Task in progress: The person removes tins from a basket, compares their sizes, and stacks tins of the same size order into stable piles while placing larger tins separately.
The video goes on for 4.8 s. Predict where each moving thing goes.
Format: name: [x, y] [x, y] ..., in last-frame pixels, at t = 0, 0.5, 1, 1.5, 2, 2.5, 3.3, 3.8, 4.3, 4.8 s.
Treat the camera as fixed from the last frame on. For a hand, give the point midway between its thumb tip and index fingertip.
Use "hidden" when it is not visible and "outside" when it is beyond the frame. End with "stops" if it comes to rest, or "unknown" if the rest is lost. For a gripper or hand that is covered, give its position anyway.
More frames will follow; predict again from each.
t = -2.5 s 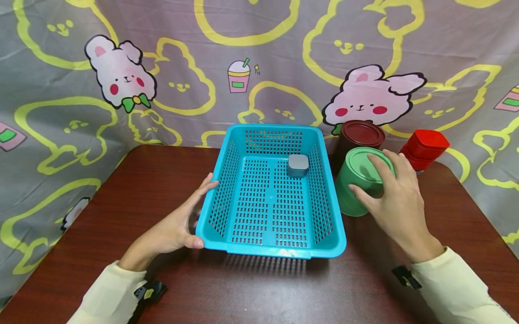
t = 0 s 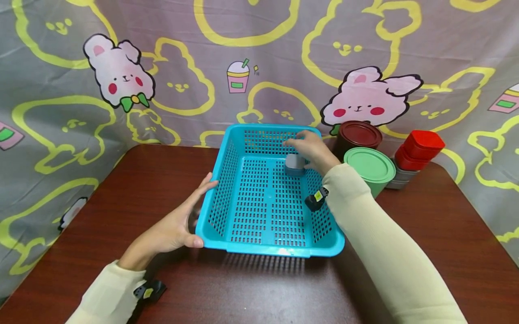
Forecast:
small gray square tin: [295, 164] [288, 167] [286, 165] [284, 166] [284, 162] [284, 157] [292, 145] [327, 137] [386, 127] [420, 126]
right hand: [290, 139] [286, 149] [286, 153] [284, 156] [281, 157] [288, 154] [290, 137] [323, 128] [385, 116] [416, 116]

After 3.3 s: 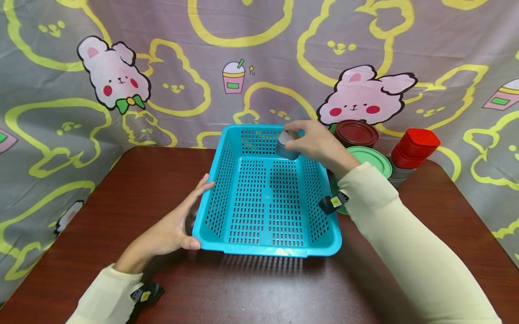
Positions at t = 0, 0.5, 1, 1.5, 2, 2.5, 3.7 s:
small gray square tin: [287, 145] [322, 136] [381, 125] [414, 124] [430, 126] stops
right hand: [286, 137] [319, 127] [380, 114] [411, 114] [426, 116] [427, 119] unknown

